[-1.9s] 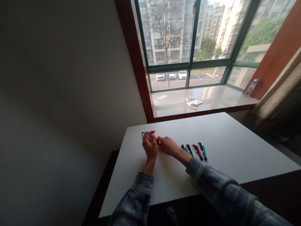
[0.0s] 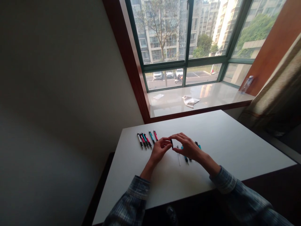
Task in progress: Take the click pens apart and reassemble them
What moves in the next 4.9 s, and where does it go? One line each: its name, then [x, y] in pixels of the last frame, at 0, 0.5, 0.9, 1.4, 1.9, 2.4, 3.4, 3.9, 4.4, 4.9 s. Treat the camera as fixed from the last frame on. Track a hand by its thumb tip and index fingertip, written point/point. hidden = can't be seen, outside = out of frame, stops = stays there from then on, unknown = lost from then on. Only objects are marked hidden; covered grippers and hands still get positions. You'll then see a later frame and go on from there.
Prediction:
teal pen barrel: [185, 155] [185, 155] [185, 155] [185, 155] [185, 155] [185, 155] [185, 155] [185, 155] [185, 155] [178, 150]
small metal pen tip: hidden hidden [175, 138] [175, 140] [176, 142] [175, 142] [175, 143] [173, 144] [170, 145] hidden
right hand: [173, 149]/[167, 139] [178, 146]/[178, 146] [177, 138]/[176, 138] [175, 141]/[175, 141] [176, 140]/[178, 144] [175, 142]/[177, 145] [175, 143]/[176, 144] [173, 148]/[173, 147] [189, 163]/[179, 143] [180, 160]/[172, 141]

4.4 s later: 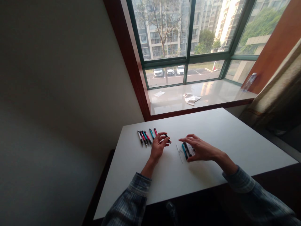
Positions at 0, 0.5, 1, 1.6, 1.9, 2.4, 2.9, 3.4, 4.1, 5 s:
teal pen barrel: [184, 151] [178, 148] [173, 147] [169, 143] [169, 144] [169, 144] [170, 144] [170, 145] [170, 144] [159, 136]
black pen grip section: [167, 137] [168, 137] [169, 138] [166, 136] [168, 137] [168, 138] [169, 138] [169, 138] [168, 138] [155, 132]
thin pen refill: [179, 153] [179, 153] [179, 153] [179, 153] [179, 153] [179, 153] [179, 153] [179, 153] [179, 153] [170, 162]
left hand: [169, 138]/[167, 134] [172, 142]/[170, 137] [173, 143]/[171, 138] [171, 141]/[169, 137] [172, 141]/[171, 137] [172, 142]/[171, 138] [173, 142]/[172, 137] [173, 142]/[172, 138] [173, 142]/[171, 138] [160, 134]/[157, 131]
right hand: [189, 161]/[179, 140] [180, 158]/[172, 139] [178, 155]/[174, 139] [180, 146]/[179, 146] [181, 133]/[178, 132] [177, 133]/[177, 131] [171, 137]/[170, 134] [170, 138]/[169, 136] [173, 136]/[172, 134] [179, 159]/[174, 161]

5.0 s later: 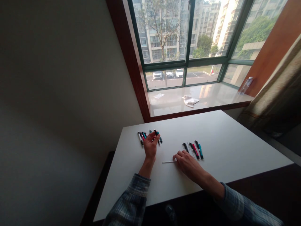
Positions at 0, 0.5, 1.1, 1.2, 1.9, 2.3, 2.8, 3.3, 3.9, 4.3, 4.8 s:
teal pen barrel: [159, 137] [164, 140] [168, 143] [169, 142] [169, 148] [170, 150] [170, 149] [170, 150] [161, 140] [162, 139] [164, 140]
black pen grip section: [156, 132] [162, 134] [168, 139] [167, 138] [168, 138] [171, 142] [172, 142] [173, 138] [180, 129] [179, 132] [175, 135]
thin pen refill: [170, 162] [172, 141] [170, 132] [170, 134] [171, 135] [175, 139] [175, 139] [172, 137] [169, 135] [171, 135] [170, 137]
left hand: [160, 135]/[157, 132] [165, 137]/[163, 134] [171, 141]/[170, 137] [170, 140]/[169, 137] [171, 142]/[170, 139] [175, 146]/[174, 143] [175, 146]/[174, 143] [175, 146]/[174, 141] [164, 140]/[166, 138] stops
right hand: [178, 160]/[174, 161] [175, 144]/[173, 142] [170, 136]/[170, 134] [172, 135]/[172, 133] [177, 144]/[175, 142] [179, 131]/[180, 129] [177, 135]/[177, 132] [174, 138]/[174, 137] [183, 130]/[178, 129] [181, 132]/[180, 131] [179, 135]/[176, 133]

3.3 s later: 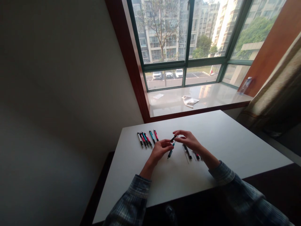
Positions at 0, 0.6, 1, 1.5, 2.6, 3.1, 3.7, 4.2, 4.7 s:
teal pen barrel: [171, 151] [162, 141] [163, 140] [165, 141] [168, 141] [168, 141] stops
black pen grip section: [174, 138] [180, 130] [179, 132] [175, 135] [175, 139] stops
left hand: [175, 147]/[175, 142] [165, 140]/[166, 138] [164, 140]/[166, 139] [166, 141]/[168, 140] [170, 141]/[171, 141] [170, 142]/[171, 141] [171, 142]/[172, 141] stops
right hand: [175, 138]/[174, 137] [183, 130]/[178, 130] [182, 133]/[180, 132] [179, 135]/[177, 134] [177, 138]/[178, 140] [177, 137]/[179, 141] [178, 138]/[178, 138] stops

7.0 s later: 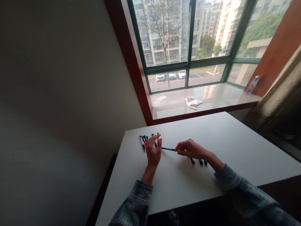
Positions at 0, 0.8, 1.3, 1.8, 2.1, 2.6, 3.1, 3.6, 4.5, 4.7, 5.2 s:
teal pen barrel: [167, 149] [157, 141] [157, 138] stops
black pen grip section: [188, 150] [188, 150] [188, 150] [188, 150] [188, 150] [176, 146] [172, 145] [171, 145] [172, 146] stops
left hand: [161, 139]/[161, 136] [153, 140]/[156, 138] [153, 140]/[155, 137] [159, 141]/[162, 139] [161, 141]/[164, 139] [178, 149]/[174, 141] [174, 146]/[172, 145] [173, 146]/[172, 145] [175, 147]/[174, 146] stops
right hand: [178, 153]/[175, 153] [161, 151]/[159, 150] [158, 151]/[156, 146] [190, 155]/[183, 141] [190, 156]/[182, 146] [176, 154]/[170, 144] [186, 148]/[187, 147] [178, 143]/[177, 141] [178, 145]/[177, 145] [178, 145]/[178, 146] [178, 145]/[179, 147]

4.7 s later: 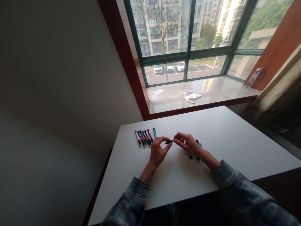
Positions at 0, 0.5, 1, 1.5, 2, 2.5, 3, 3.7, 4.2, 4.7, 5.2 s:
black pen grip section: [169, 142] [170, 142] [167, 138] [168, 138] [170, 140] [166, 138] [170, 140] [167, 138] [162, 135] [167, 140] [165, 137]
white pen barrel: [190, 156] [190, 156] [190, 156] [189, 151] [174, 150] [169, 145] [169, 147] [167, 144] [162, 142] [166, 143] [166, 141]
thin pen refill: [185, 154] [185, 154] [185, 154] [185, 154] [185, 154] [185, 154] [185, 154] [185, 154] [177, 150] [173, 131] [167, 135]
left hand: [172, 143]/[171, 142] [173, 144]/[172, 142] [167, 138]/[167, 137] [172, 142]/[172, 140] [174, 145]/[176, 143] [171, 141]/[170, 139] [173, 143]/[174, 141] [170, 141]/[169, 138] [165, 138]/[163, 135] [170, 142]/[169, 138] [168, 139]/[167, 137]
right hand: [174, 141]/[174, 142] [175, 141]/[175, 143] [183, 153]/[180, 138] [191, 160]/[180, 140] [178, 161]/[171, 140] [186, 151]/[185, 151] [178, 139]/[176, 137] [184, 147]/[186, 150] [182, 150]/[180, 151] [173, 132]/[173, 130] [182, 141]/[184, 142]

